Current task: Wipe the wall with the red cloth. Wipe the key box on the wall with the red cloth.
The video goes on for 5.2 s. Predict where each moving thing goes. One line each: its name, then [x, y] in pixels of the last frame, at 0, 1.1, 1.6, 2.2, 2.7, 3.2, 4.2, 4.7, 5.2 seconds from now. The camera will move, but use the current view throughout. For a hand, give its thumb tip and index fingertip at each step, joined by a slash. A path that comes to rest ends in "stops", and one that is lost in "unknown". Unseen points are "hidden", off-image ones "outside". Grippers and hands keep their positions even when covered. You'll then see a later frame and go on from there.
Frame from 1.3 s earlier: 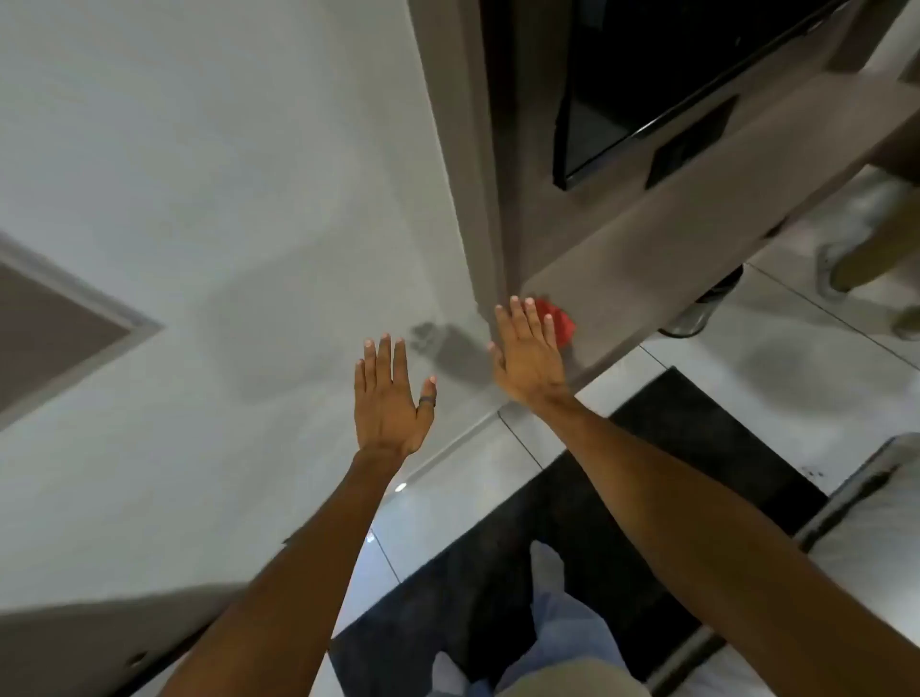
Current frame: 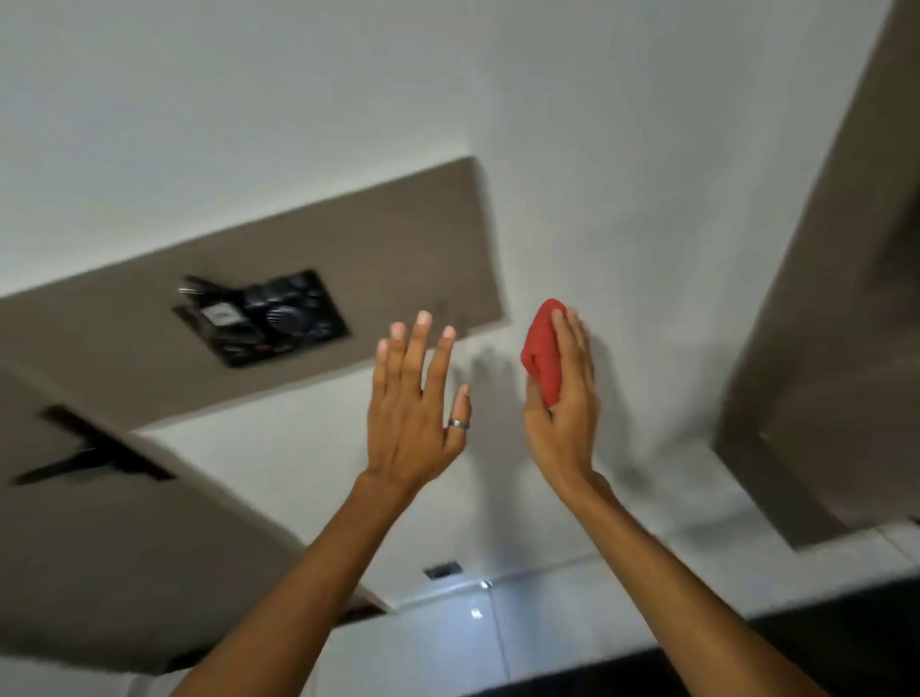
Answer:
red cloth: [545, 351] [263, 332] [251, 310] [250, 304] [247, 289] [253, 296] [280, 318] [243, 274] [249, 287]
left hand: [448, 379]/[426, 325] [187, 321]/[135, 278] stops
right hand: [525, 373]/[548, 309] [296, 350]/[291, 300] [282, 325]/[292, 279] [269, 315]/[268, 278] [271, 307]/[270, 268] [270, 319]/[271, 278] [284, 314]/[287, 275] [254, 284]/[251, 244] [265, 300]/[265, 264]

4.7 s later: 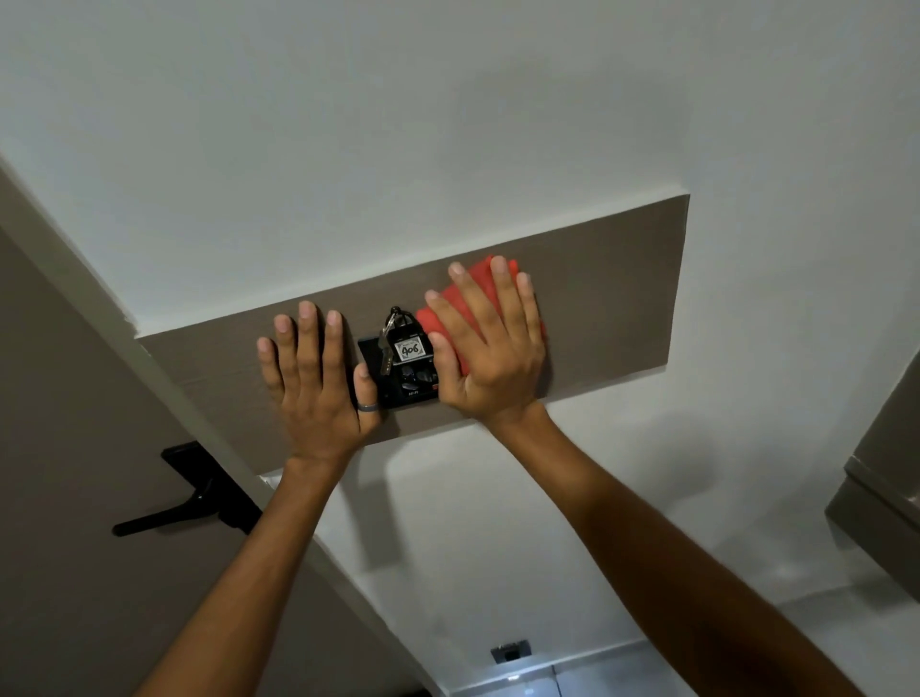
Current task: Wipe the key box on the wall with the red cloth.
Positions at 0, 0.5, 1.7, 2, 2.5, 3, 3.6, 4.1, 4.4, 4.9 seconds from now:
red cloth: [471, 305] [480, 317] [474, 368] [419, 370] [423, 380] [449, 402] [476, 344] [483, 344] [491, 360] [495, 358]
left hand: [352, 362]/[316, 312] [352, 363]/[317, 313] [344, 373]/[316, 321] [333, 382]/[306, 331] [344, 376]/[325, 324] [352, 383]/[335, 334] [341, 377]/[316, 327] [343, 375]/[313, 325] [347, 373]/[318, 323] [346, 368]/[314, 317]
right hand: [442, 319]/[443, 278] [456, 335]/[450, 299] [436, 388]/[440, 352] [380, 382]/[398, 341] [393, 388]/[402, 355] [420, 417]/[422, 384] [461, 355]/[466, 310] [462, 352]/[464, 308] [466, 375]/[473, 332] [466, 372]/[473, 328]

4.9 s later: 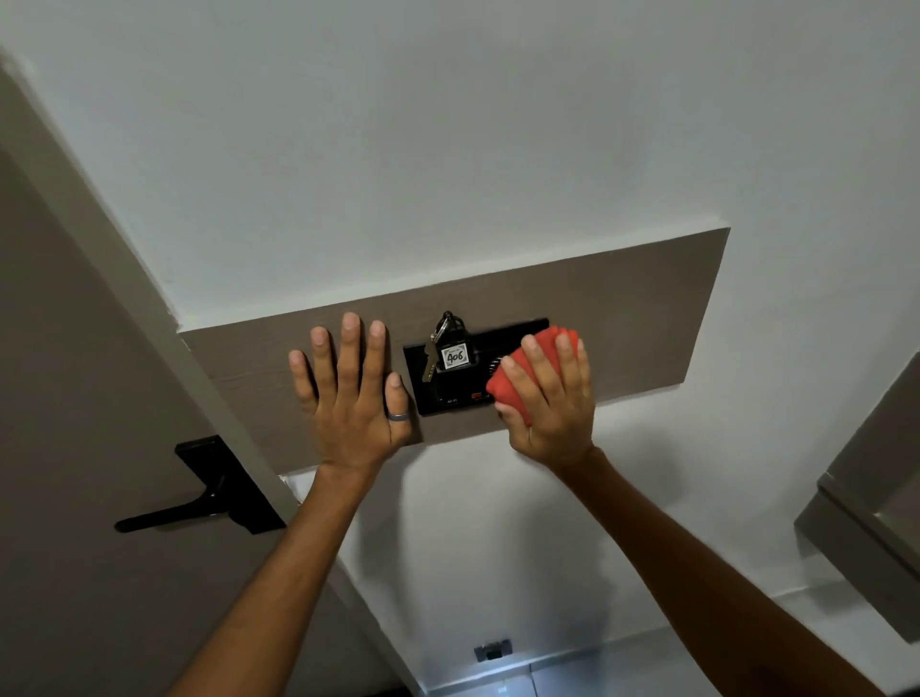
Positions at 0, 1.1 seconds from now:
red cloth: [532, 369] [735, 443]
left hand: [384, 372]/[360, 320] [667, 501]/[644, 451]
right hand: [502, 381]/[512, 338] [744, 469]/[717, 437]

